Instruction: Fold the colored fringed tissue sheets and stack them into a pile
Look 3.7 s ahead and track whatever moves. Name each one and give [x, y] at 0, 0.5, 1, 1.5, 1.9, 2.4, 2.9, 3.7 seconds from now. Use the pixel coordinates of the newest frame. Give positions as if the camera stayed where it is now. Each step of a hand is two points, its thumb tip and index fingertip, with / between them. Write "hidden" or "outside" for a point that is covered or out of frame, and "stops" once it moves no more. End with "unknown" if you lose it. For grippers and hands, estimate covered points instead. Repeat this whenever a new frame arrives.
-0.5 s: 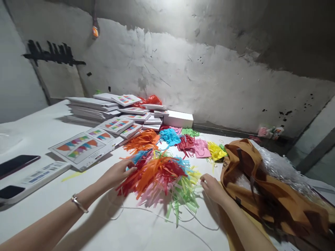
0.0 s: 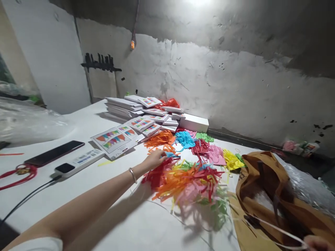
multicolored tissue tassel garland: [186, 183] [185, 188] [185, 187] [180, 196] [179, 194] [180, 194] [175, 210] [180, 211]
left hand: [168, 158]/[166, 157] [174, 158]/[173, 155] [172, 155]/[164, 158] [152, 142]/[148, 145] [147, 131]/[143, 136] [147, 129]/[144, 134] unknown

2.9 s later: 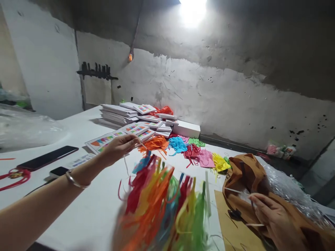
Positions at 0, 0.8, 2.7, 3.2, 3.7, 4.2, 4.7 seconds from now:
multicolored tissue tassel garland: [165, 204] [169, 200] [172, 201] [166, 170] [133, 178] [156, 224] [159, 207]
right hand: [255, 201]/[254, 199] [259, 194]/[258, 190] [211, 190]/[212, 205] unknown

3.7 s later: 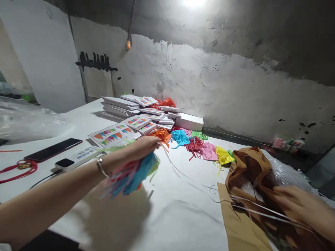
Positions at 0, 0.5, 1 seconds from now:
multicolored tissue tassel garland: [133, 171] [158, 217] [160, 201]
left hand: [159, 145]/[156, 150] [182, 198]/[184, 194] [190, 230]/[201, 223]
right hand: [258, 191]/[262, 189] [196, 184]/[197, 203] [177, 227]/[175, 222]

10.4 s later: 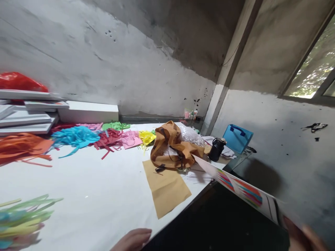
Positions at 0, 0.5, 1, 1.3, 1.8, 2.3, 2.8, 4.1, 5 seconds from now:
flat white cardboard package: [241, 192] outside outside outside outside outside outside outside outside
right hand: [278, 216]/[280, 200] outside/[127, 243] unknown

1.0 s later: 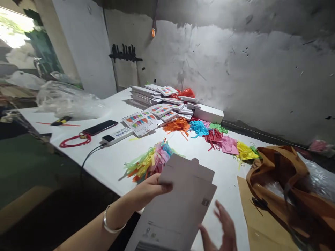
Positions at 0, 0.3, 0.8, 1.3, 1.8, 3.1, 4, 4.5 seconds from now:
flat white cardboard package: [175, 208] [183, 210] [184, 207] [184, 207] [185, 204] [188, 204] [191, 205] [192, 204]
left hand: [174, 188]/[177, 186] [178, 203]/[185, 200] [181, 188]/[191, 192] [180, 186]/[188, 194] [183, 185]/[189, 193] [188, 185]/[192, 192] [190, 188]/[195, 189] [194, 192]/[201, 198]

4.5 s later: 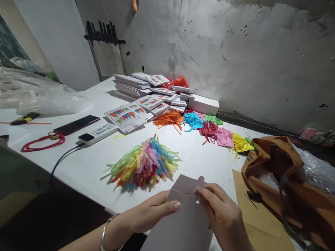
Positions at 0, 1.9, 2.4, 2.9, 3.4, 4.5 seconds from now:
flat white cardboard package: [182, 218] [135, 235] [199, 237] [209, 233] outside outside
left hand: [183, 204]/[192, 207] [147, 190]/[161, 188] [198, 222]/[197, 229] [191, 242]/[194, 202] outside/[205, 220] [185, 243]/[189, 203]
right hand: [204, 195]/[197, 191] [129, 212]/[101, 200] [202, 225]/[203, 217] outside/[216, 237] outside outside

